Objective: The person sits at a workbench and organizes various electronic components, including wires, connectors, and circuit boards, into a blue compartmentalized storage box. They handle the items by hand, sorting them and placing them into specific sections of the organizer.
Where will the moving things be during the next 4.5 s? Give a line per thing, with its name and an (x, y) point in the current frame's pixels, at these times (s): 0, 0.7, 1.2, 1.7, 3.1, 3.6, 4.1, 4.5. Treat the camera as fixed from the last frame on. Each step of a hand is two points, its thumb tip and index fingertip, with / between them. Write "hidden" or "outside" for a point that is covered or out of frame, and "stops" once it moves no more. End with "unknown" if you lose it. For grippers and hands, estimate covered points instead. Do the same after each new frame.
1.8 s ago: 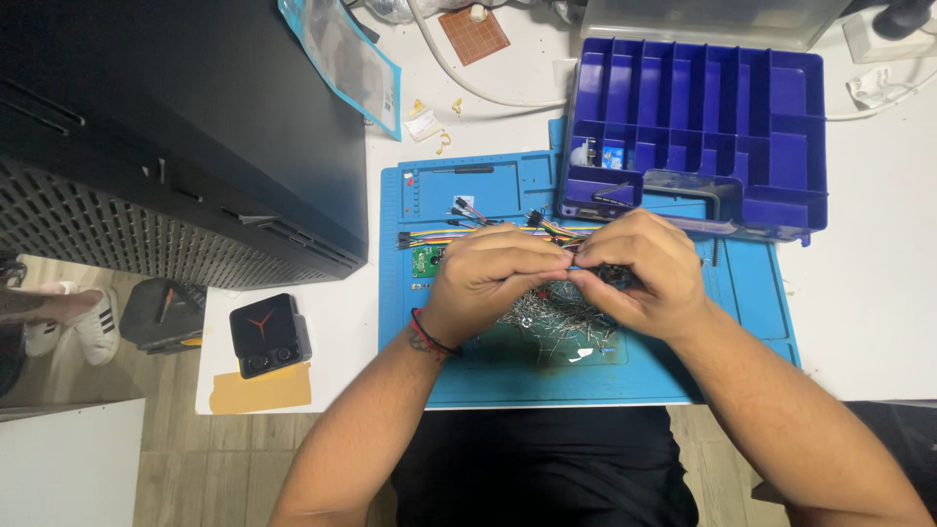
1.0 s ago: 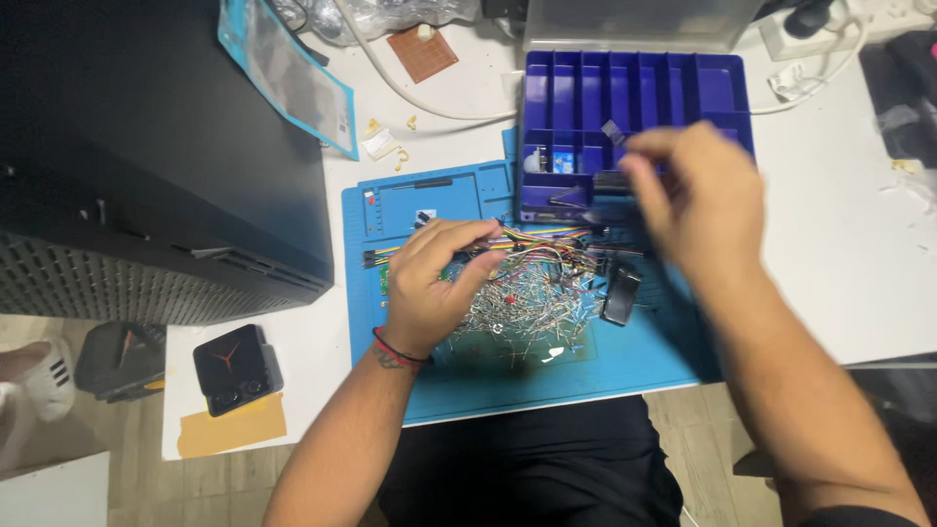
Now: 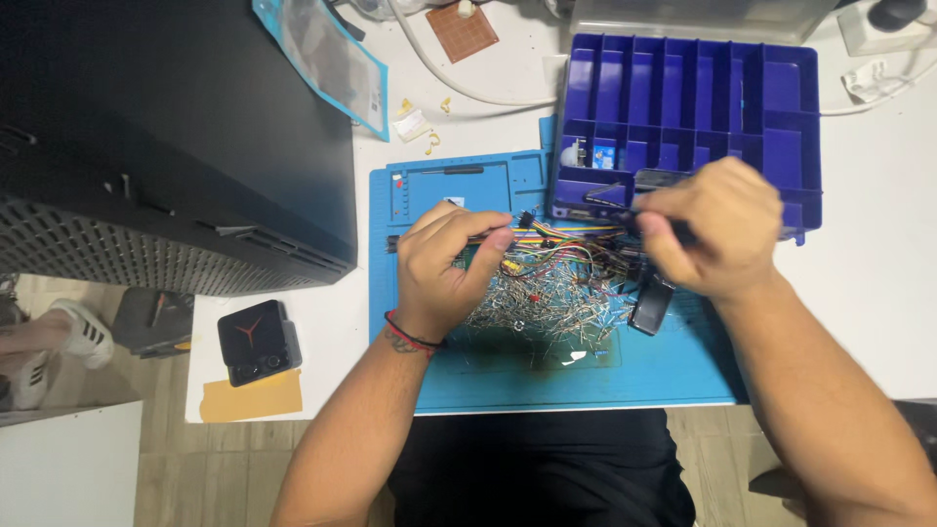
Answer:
red LED with wire legs: (533, 297) (533, 297) (552, 283) (573, 268) (563, 273) (554, 254) (560, 257) (557, 278)
left hand: (506, 230)/(507, 225) (483, 214)/(459, 266) (518, 232)/(490, 269) (566, 277)/(563, 259) (550, 251)/(550, 248) (548, 249)/(547, 247) (544, 243)/(551, 236) (548, 249)/(555, 245)
right hand: (644, 207)/(644, 212) (534, 323)/(536, 290) (539, 308)/(544, 304) (568, 266)/(577, 266) (545, 279)/(569, 269) (553, 257)/(566, 257) (561, 259)/(564, 266) (555, 272)/(562, 265)

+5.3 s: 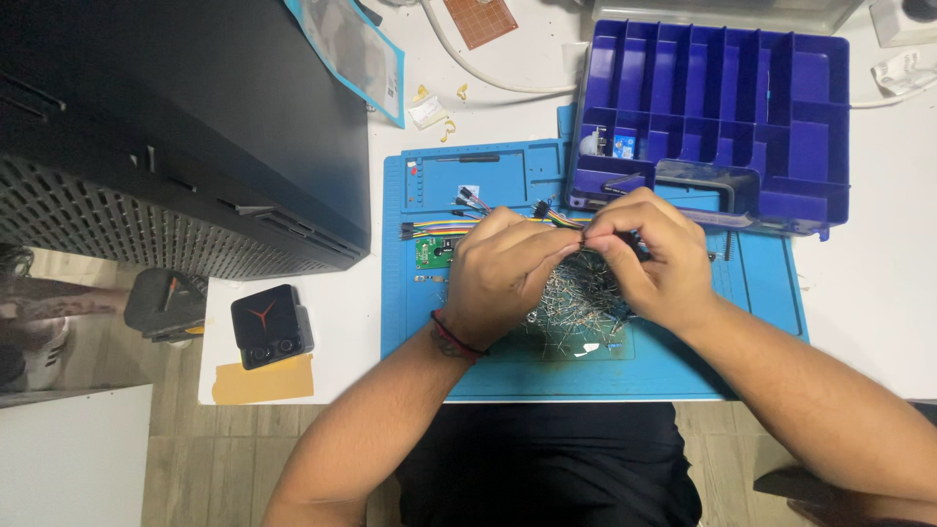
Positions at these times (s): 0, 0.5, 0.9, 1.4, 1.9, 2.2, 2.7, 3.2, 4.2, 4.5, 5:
red LED with wire legs: (583, 239) (578, 237) (583, 233) (581, 235) (570, 239) (531, 225) (577, 236) (558, 235) (577, 236) stops
left hand: (567, 237)/(583, 237) (569, 239)/(583, 240) (568, 237)/(587, 229) (579, 243)/(584, 241) (569, 240)/(571, 238) (566, 239)/(569, 231) (569, 241)/(568, 231) (550, 229)/(567, 209) (566, 239)/(573, 237) stops
right hand: (591, 232)/(591, 239) (588, 230)/(588, 235) (593, 220)/(594, 230) (589, 223)/(584, 233) (567, 254)/(578, 231) (577, 242)/(581, 237) (588, 234)/(590, 235) (586, 238)/(594, 242) (585, 231)/(585, 231) stops

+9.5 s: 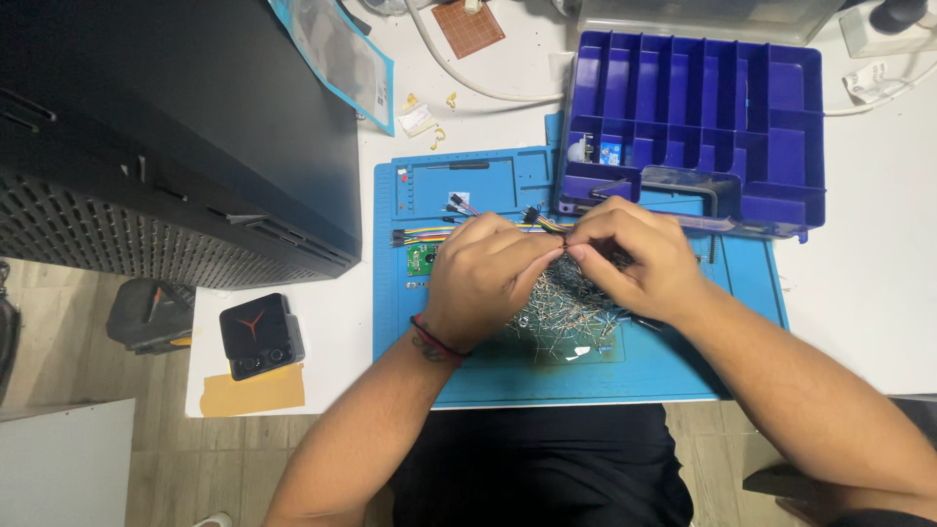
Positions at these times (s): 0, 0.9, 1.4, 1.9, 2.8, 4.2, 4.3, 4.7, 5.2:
red LED with wire legs: (565, 246) (778, 173) stops
green circuit board: (422, 259) (422, 259) (422, 259) (450, 259) (460, 211) (555, 239) (555, 228) (603, 61) (590, 74)
left hand: (550, 244)/(564, 240) (521, 226)/(511, 200) (433, 164)/(405, 149) (430, 271)/(429, 254) (452, 226)/(439, 210) (551, 245)/(550, 227) (548, 234)/(542, 202) (507, 195)/(502, 185) (485, 186)/(485, 185)
right hand: (568, 244)/(569, 245) (900, 106)/(900, 96) (576, 295)/(584, 292) (591, 265)/(595, 272) (583, 245)/(590, 260) (577, 236)/(585, 237) (579, 225)/(598, 233) (633, 51)/(639, 70) (605, 58)/(618, 67)

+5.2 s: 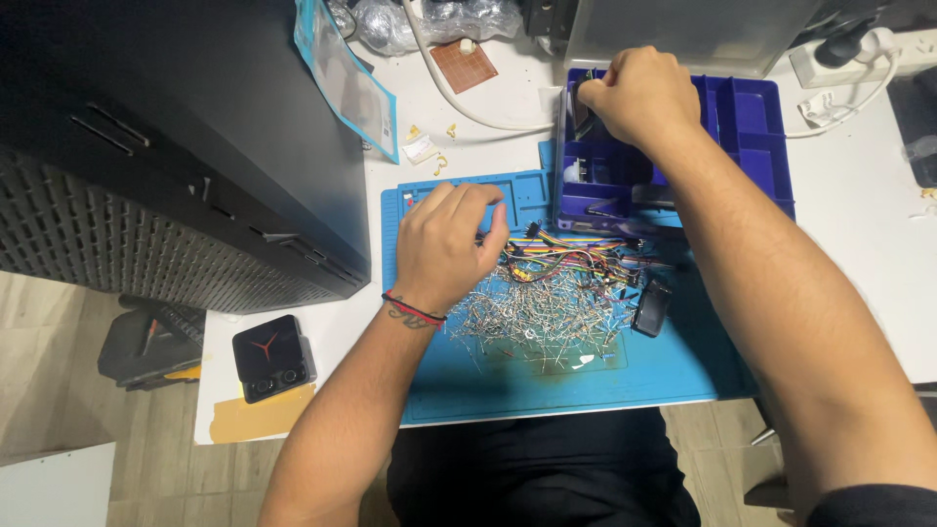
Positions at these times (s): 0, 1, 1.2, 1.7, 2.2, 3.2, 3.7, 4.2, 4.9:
left hand: (496, 205)/(496, 203) (496, 211)/(495, 204) (519, 232)/(505, 249) (526, 233)/(495, 258) (527, 234)/(497, 259) (571, 279)/(565, 271) (571, 268)/(573, 264) (563, 257)/(566, 253) (566, 261)/(575, 261)
right hand: (594, 91)/(606, 100) (600, 103)/(616, 115) (595, 199)/(619, 206) (540, 327)/(551, 321) (538, 316)/(542, 313) (571, 260)/(574, 263) stops

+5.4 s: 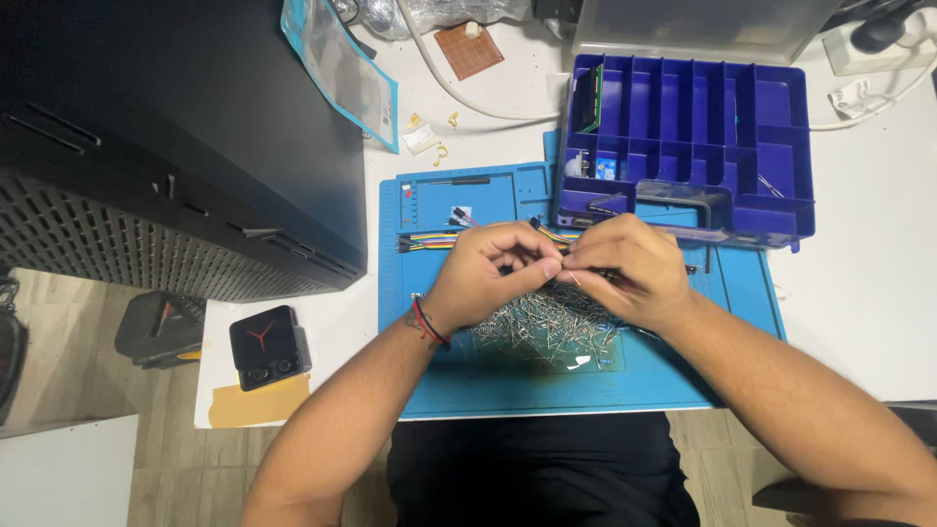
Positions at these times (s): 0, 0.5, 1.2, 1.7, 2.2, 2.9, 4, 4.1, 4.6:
tiny component with thin wire leads: (565, 269) (564, 263) (565, 260) (605, 250) (564, 252) (563, 257) (565, 259) (567, 257) (571, 253)
left hand: (558, 269)/(559, 261) (557, 254)/(567, 255) (560, 258)/(566, 256) (539, 239)/(539, 240) (554, 250)/(561, 249) (560, 259)/(559, 256) (561, 251)/(564, 253) (561, 251)/(567, 252) (559, 248)/(561, 247)
right hand: (560, 266)/(563, 262) (565, 258)/(566, 261) (571, 255)/(573, 260) (619, 245)/(623, 250) (566, 246)/(567, 248) (562, 259)/(570, 252) (566, 259)/(570, 257) (567, 257)/(569, 258) (580, 251)/(582, 254)

